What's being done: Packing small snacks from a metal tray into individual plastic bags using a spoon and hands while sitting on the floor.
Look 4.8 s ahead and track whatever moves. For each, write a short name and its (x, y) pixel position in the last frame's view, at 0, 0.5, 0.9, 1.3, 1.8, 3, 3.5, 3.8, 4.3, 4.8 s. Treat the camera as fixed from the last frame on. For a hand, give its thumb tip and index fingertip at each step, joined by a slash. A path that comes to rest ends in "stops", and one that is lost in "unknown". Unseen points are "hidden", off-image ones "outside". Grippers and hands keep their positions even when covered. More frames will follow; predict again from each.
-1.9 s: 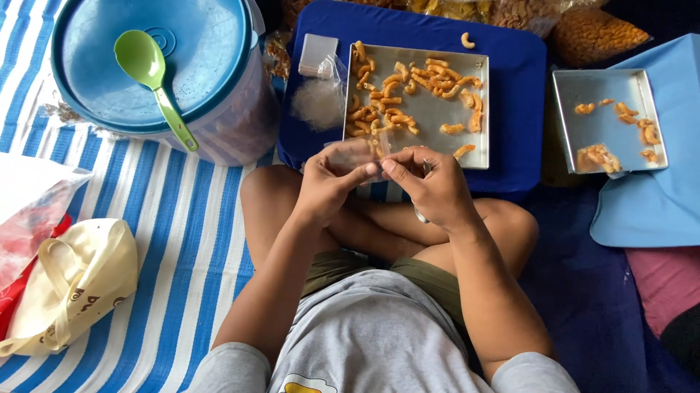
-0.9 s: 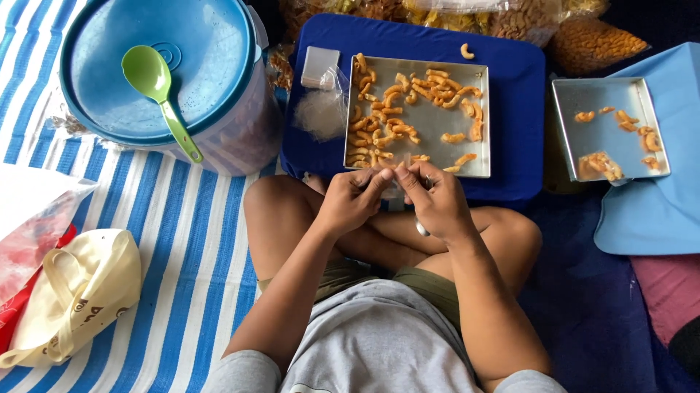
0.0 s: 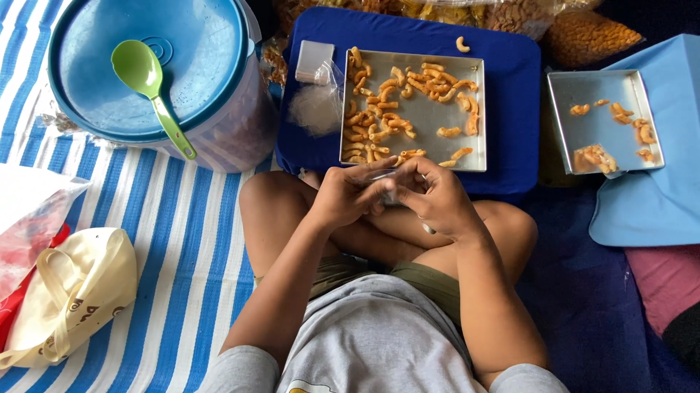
small clear plastic bag: (387, 188) (393, 193) (391, 193) (386, 189) (393, 205) (307, 150) (320, 153) (323, 155) (355, 128) (364, 127)
metal spoon: (428, 223) (428, 224) (447, 197) (467, 170) (457, 164) (492, 91) (420, 125) (417, 129) (447, 110) (445, 124)
heaped spoonful of macaroni snacks: hidden hidden hidden hidden hidden hidden hidden (383, 129) (410, 97) (398, 121)
left hand: (394, 186)/(394, 161) (386, 177)/(385, 182) (376, 167)/(377, 174) (395, 210)/(391, 147) (403, 227)/(396, 198) (329, 162)/(321, 151) (338, 167)/(332, 154) (342, 168)/(336, 155) (366, 144)/(358, 122) (374, 144)/(372, 118)
right hand: (385, 187)/(388, 182) (391, 186)/(402, 185) (378, 188)/(390, 187) (398, 180)/(412, 178) (389, 180)/(396, 173) (518, 90)/(506, 89) (442, 122)/(427, 122) (441, 121)/(426, 124) (490, 103)/(468, 108) (495, 106)/(472, 118)

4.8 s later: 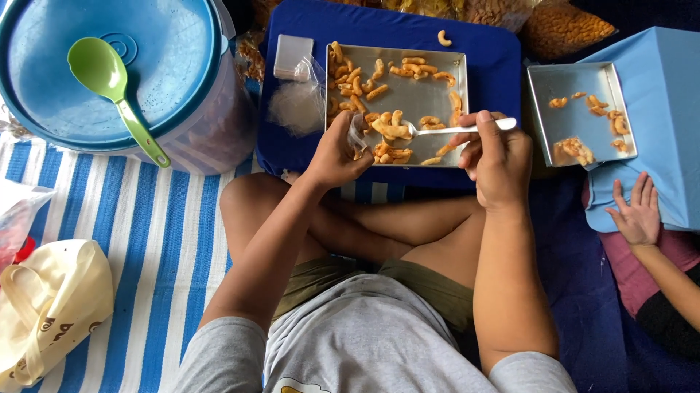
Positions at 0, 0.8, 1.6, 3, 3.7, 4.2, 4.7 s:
small clear plastic bag: (357, 133) (354, 128) (361, 153) (367, 157) (345, 151) (349, 152) (346, 158)
metal spoon: (437, 130) (443, 129) (422, 131) (404, 160) (385, 169) (376, 172) (371, 178)
heaped spoonful of macaroni snacks: (390, 127) (376, 125) hidden hidden hidden hidden hidden
left hand: (367, 149)/(365, 124) (352, 130)/(347, 127) (364, 147)/(367, 111) (344, 141)/(351, 114) (326, 133)/(338, 114) (326, 129)/(343, 116) (323, 135)/(345, 125)
right hand: (486, 112)/(464, 123) (466, 128)/(455, 128) (453, 129)/(437, 130) (445, 157)/(428, 160) (422, 176)/(405, 173) (390, 194)/(384, 180) (390, 201)/(384, 185)

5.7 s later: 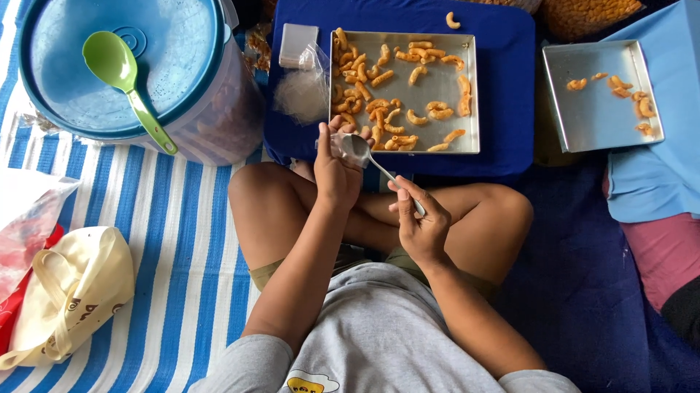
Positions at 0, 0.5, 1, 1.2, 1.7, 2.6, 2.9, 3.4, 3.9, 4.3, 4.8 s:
small clear plastic bag: (347, 150) (296, 150) (295, 162) (297, 163) (303, 156) (300, 157) (304, 158) (305, 161) (301, 161) stops
metal spoon: (382, 169) (469, 148) (399, 61) (372, 59) (450, 23) (465, 34) (439, 27) (386, 53) (488, 100) (483, 137) (453, 151)
single curved macaroni snack: (452, 21) (452, 21) (452, 21) (452, 21) (452, 21) (432, 32) (406, 51) hidden hidden hidden hidden
left hand: (317, 127)/(337, 119) (261, 131)/(279, 123) (266, 142)/(284, 134) (270, 142)/(286, 133) (277, 134)/(294, 126) (269, 135)/(291, 128) (274, 135)/(296, 129) (275, 139)/(297, 131) (271, 140)/(294, 132) stops
right hand: (405, 192)/(399, 178) (489, 162)/(484, 152) (405, 79)/(400, 63) (374, 72)/(368, 54) (474, 40)/(470, 32) (496, 24)/(487, 28) (465, 16)/(460, 16) (383, 54)/(377, 46) (528, 115)/(509, 107) (519, 152)/(498, 146) (485, 155)/(466, 154)

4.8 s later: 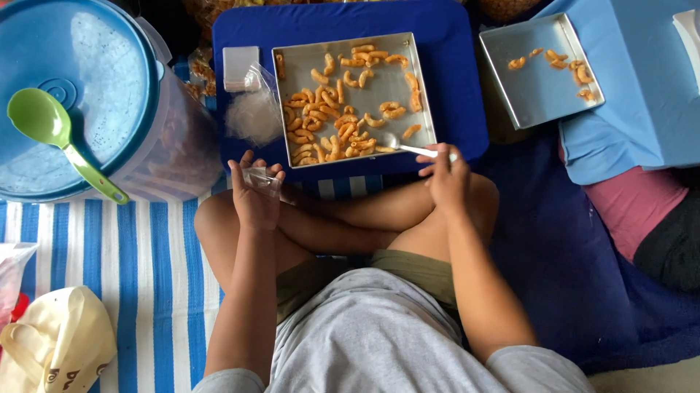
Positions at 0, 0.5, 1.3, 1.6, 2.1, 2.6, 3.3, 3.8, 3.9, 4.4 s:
small clear plastic bag: (262, 181) (251, 171) (282, 148) (315, 135) (343, 128) (357, 121) (357, 132) (352, 137) (337, 143) (266, 160)
metal spoon: (413, 148) (404, 108) (394, 96) (399, 115) (388, 131) (395, 121) (386, 126) (377, 136) (383, 132) (357, 118)
small portion of macaroni snacks: hidden hidden (351, 103) (351, 120) (346, 134) (358, 140) (348, 139) (341, 139) (339, 139) (267, 162)
left hand: (227, 162)/(248, 152) (214, 152)/(239, 142) (249, 125)/(269, 120) (290, 107)/(303, 105) (311, 100)/(325, 101) (349, 118)/(341, 106) (334, 122)/(355, 125) (326, 125)/(346, 139) (312, 121)/(339, 135) (239, 154)/(266, 158)
right hand: (444, 148)/(427, 150) (423, 106)/(414, 105) (422, 76)/(405, 90) (431, 89)/(415, 107) (417, 110)/(403, 126) (424, 103)/(411, 116) (407, 113)/(395, 123) (395, 124)/(384, 135) (407, 124)/(392, 133) (377, 112)/(369, 119)

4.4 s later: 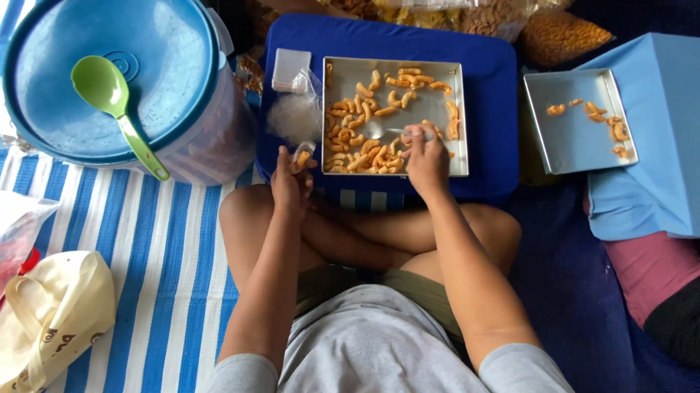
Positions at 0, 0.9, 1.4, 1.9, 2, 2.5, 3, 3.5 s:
metal spoon: (397, 131) (474, 98) (472, 107) (462, 162) (443, 168) (426, 134) (386, 163) (433, 154)
right hand: (418, 129)/(408, 134) (492, 108)/(487, 103) (496, 115)/(487, 108) (495, 153)/(474, 162) (470, 158)/(449, 166) (463, 123)/(447, 137) (418, 139)/(407, 159) (465, 150)/(453, 157)

